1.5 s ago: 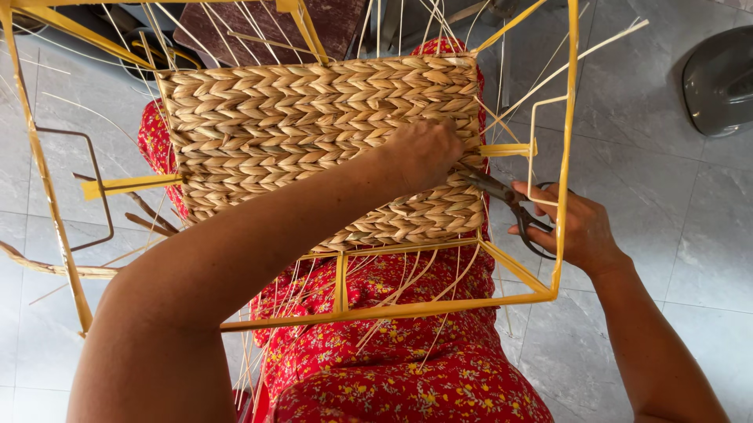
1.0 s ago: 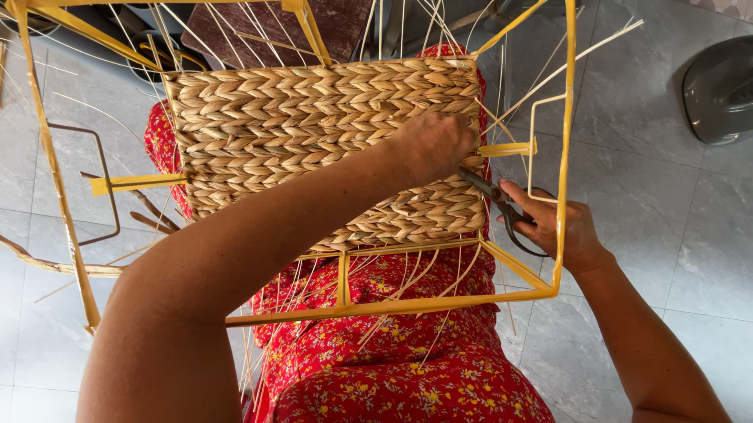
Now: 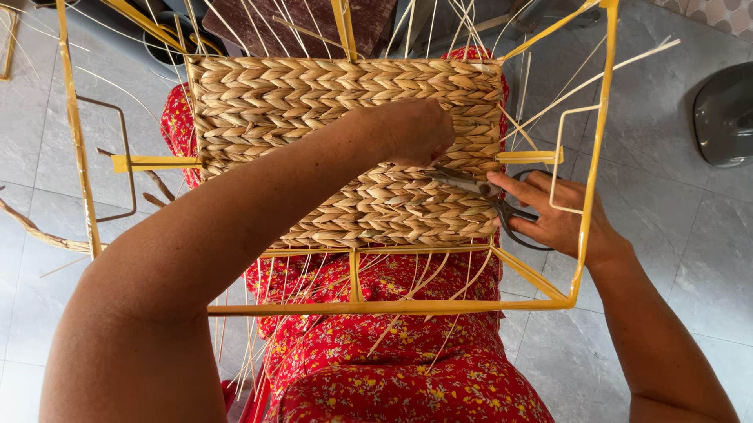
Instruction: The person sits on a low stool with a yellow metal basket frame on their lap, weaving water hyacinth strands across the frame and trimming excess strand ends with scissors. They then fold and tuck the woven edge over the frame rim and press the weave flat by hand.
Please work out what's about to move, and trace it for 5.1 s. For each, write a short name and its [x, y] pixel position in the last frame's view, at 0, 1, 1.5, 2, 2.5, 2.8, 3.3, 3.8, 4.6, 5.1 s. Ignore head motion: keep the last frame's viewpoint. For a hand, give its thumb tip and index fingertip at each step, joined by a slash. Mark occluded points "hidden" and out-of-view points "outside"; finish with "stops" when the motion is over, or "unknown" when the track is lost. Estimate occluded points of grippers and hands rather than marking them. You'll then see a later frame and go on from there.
black-handled metal scissors: [487, 190] [446, 179] [445, 181] [444, 176] [442, 170] [483, 176] [480, 176] [479, 175] [467, 169] [468, 170]
yellow metal basket frame with woven base: [347, 154] [352, 144] [352, 141] [352, 136] [351, 134] [352, 134] [357, 142] [359, 144] [361, 143] [370, 144]
left hand: [430, 157]/[427, 159] [381, 130]/[380, 129] [389, 131]/[380, 129] [387, 153]/[381, 138] [386, 144]/[386, 132] [388, 123]/[386, 116] [421, 132]/[412, 111] [417, 141]/[404, 124] [414, 139]/[415, 134] [429, 127]/[429, 125]
right hand: [501, 222]/[488, 172] [481, 213]/[449, 170] [480, 220]/[446, 172] [473, 215]/[446, 167] [468, 208]/[444, 158] [503, 217]/[489, 165] [501, 216]/[488, 168] [499, 212]/[485, 165] [493, 203]/[474, 159] [488, 206]/[475, 159]

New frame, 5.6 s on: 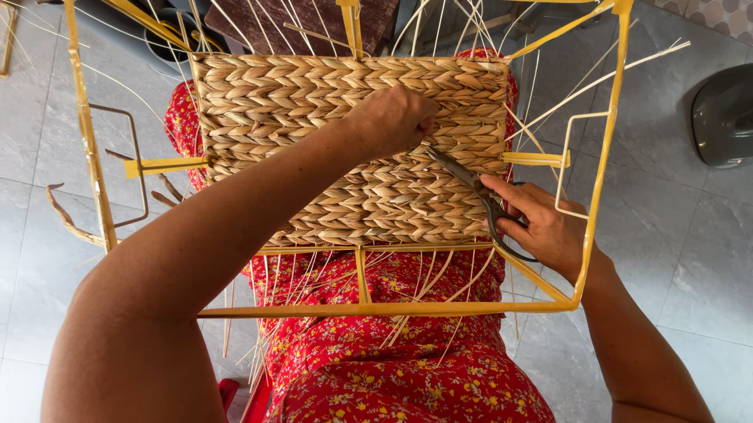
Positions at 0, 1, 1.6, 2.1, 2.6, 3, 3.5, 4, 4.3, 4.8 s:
black-handled metal scissors: [478, 184] [475, 177] [501, 183] [490, 179] [484, 174] [549, 190] [508, 140] [503, 123] [499, 124] [496, 121]
yellow metal basket frame with woven base: [355, 150] [373, 150] [364, 142] [364, 140] [361, 140] [360, 141] [361, 134] [360, 125] stops
left hand: [419, 125]/[419, 130] [439, 147]/[431, 141] [425, 130]/[418, 131] [439, 143]/[429, 135] [435, 143]/[435, 128] [429, 90]/[420, 95] [454, 68]/[452, 72] [463, 61]/[456, 56] [457, 69]/[451, 56] [461, 66]/[453, 62]
right hand: [495, 224]/[486, 176] [491, 212]/[482, 171] [519, 217]/[509, 174] [508, 215]/[495, 174] [504, 210]/[493, 169] [559, 225]/[555, 180] [517, 183]/[519, 143] [511, 168]/[511, 126] [504, 169]/[503, 127] [500, 164]/[502, 126]

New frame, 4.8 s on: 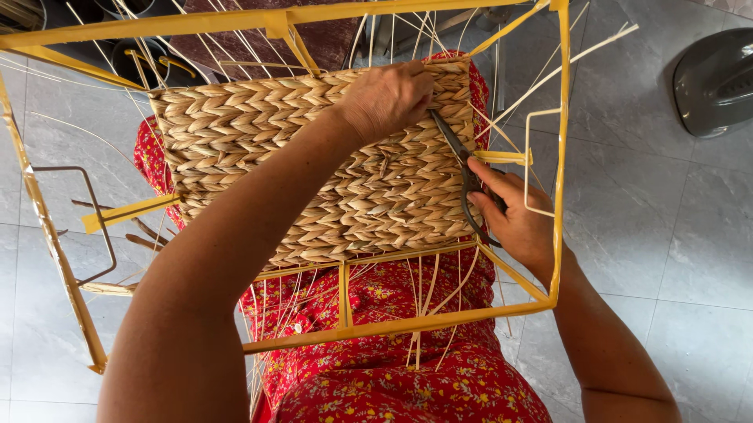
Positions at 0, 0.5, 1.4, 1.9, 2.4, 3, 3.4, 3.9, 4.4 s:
black-handled metal scissors: [465, 156] [460, 166] [452, 162] [463, 173] [466, 165] [460, 156] [442, 187] [424, 181] [423, 180]
yellow metal basket frame with woven base: [325, 165] [320, 167] [324, 169] [327, 171] [325, 173] [325, 173] [319, 181] [315, 186] [317, 187]
left hand: [426, 97]/[417, 94] [400, 104]/[399, 101] [410, 106]/[402, 94] [405, 129]/[413, 118] [408, 84]/[429, 81] [397, 108]/[429, 97] [349, 116]/[354, 111] [376, 119]/[364, 114] [371, 104]/[373, 108]
right hand: [472, 200]/[472, 161] [472, 209]/[468, 168] [460, 201]/[460, 161] [473, 212]/[472, 171] [469, 204]/[473, 166] [461, 194]/[468, 155] [454, 230]/[455, 175] [435, 227]/[435, 172] [434, 219]/[435, 170]

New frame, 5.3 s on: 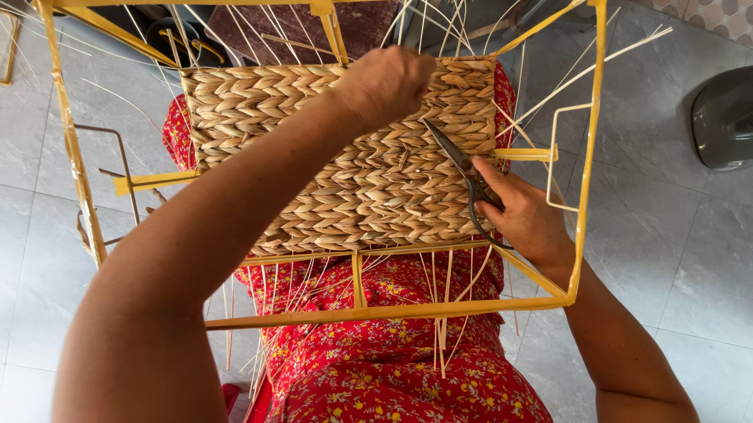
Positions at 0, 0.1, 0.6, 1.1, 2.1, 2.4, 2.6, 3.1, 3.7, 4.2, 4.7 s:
black-handled metal scissors: [466, 166] [480, 166] [473, 179] [402, 164] [316, 162] [316, 162] [304, 156] [322, 125] [328, 136] [331, 135] [325, 133]
yellow metal basket frame with woven base: [346, 156] [344, 157] [341, 162] [323, 172] [352, 176] [355, 174] [357, 171] [358, 170] [366, 171] [372, 169] [363, 168]
left hand: [418, 90]/[411, 82] [401, 110]/[396, 102] [384, 139]/[385, 122] [132, 161]/[140, 155] [268, 139]/[262, 128] [266, 135]/[262, 128] [270, 130]/[265, 121] [264, 100]/[258, 88] [273, 91]/[273, 88] [280, 89]/[275, 90] [267, 87]/[269, 83]
right hand: [476, 206]/[478, 154] [484, 206]/[489, 154] [481, 217]/[482, 170] [421, 199]/[405, 151] [354, 190]/[318, 150] [351, 192]/[318, 149] [339, 188]/[305, 145] [353, 160]/[323, 115] [356, 169]/[333, 129] [357, 172]/[338, 130] [352, 165]/[329, 124]

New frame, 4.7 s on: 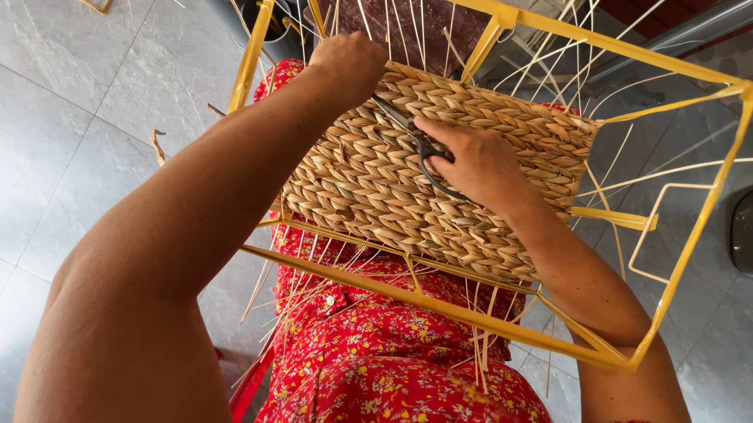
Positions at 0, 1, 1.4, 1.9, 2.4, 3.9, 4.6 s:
black-handled metal scissors: [412, 126] [406, 152] [400, 153] [458, 164] [444, 176] [413, 176] [387, 167]
yellow metal basket frame with woven base: [431, 167] [426, 168] [424, 168] [425, 166] [425, 166] [415, 168] [390, 170]
left hand: [364, 73]/[364, 70] [365, 119]/[368, 111] [362, 119]/[365, 109] [389, 131]/[392, 126] [391, 157]/[396, 132] [152, 51]/[138, 58] [227, 163]/[239, 155]
right hand: [426, 161]/[417, 118] [430, 188]/[415, 143] [422, 192]/[407, 143] [471, 203]/[466, 157] [466, 212]/[449, 165] [438, 206]/[418, 165] [417, 195]/[391, 156]

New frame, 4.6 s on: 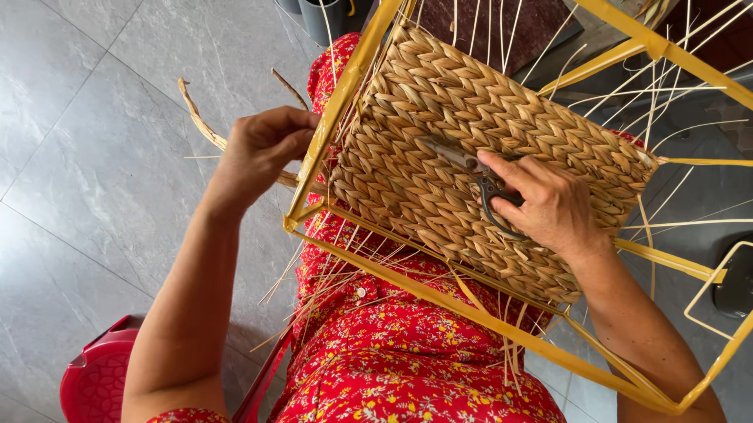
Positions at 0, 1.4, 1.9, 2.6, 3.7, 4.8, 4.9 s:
black-handled metal scissors: [472, 163] [492, 150] [492, 151] [482, 168] [439, 176] [430, 183] [426, 180]
left hand: [310, 129]/[321, 123] [370, 80]/[377, 70] [377, 79]/[376, 72] [347, 84]/[335, 92] [384, 162]/[379, 153] [369, 171]/[369, 161] [367, 165]/[363, 155]
right hand: [495, 198]/[484, 153] [508, 188]/[505, 141] [507, 187]/[506, 141] [502, 203]/[493, 157] [469, 209]/[443, 163] [460, 214]/[437, 170] [456, 212]/[433, 168]

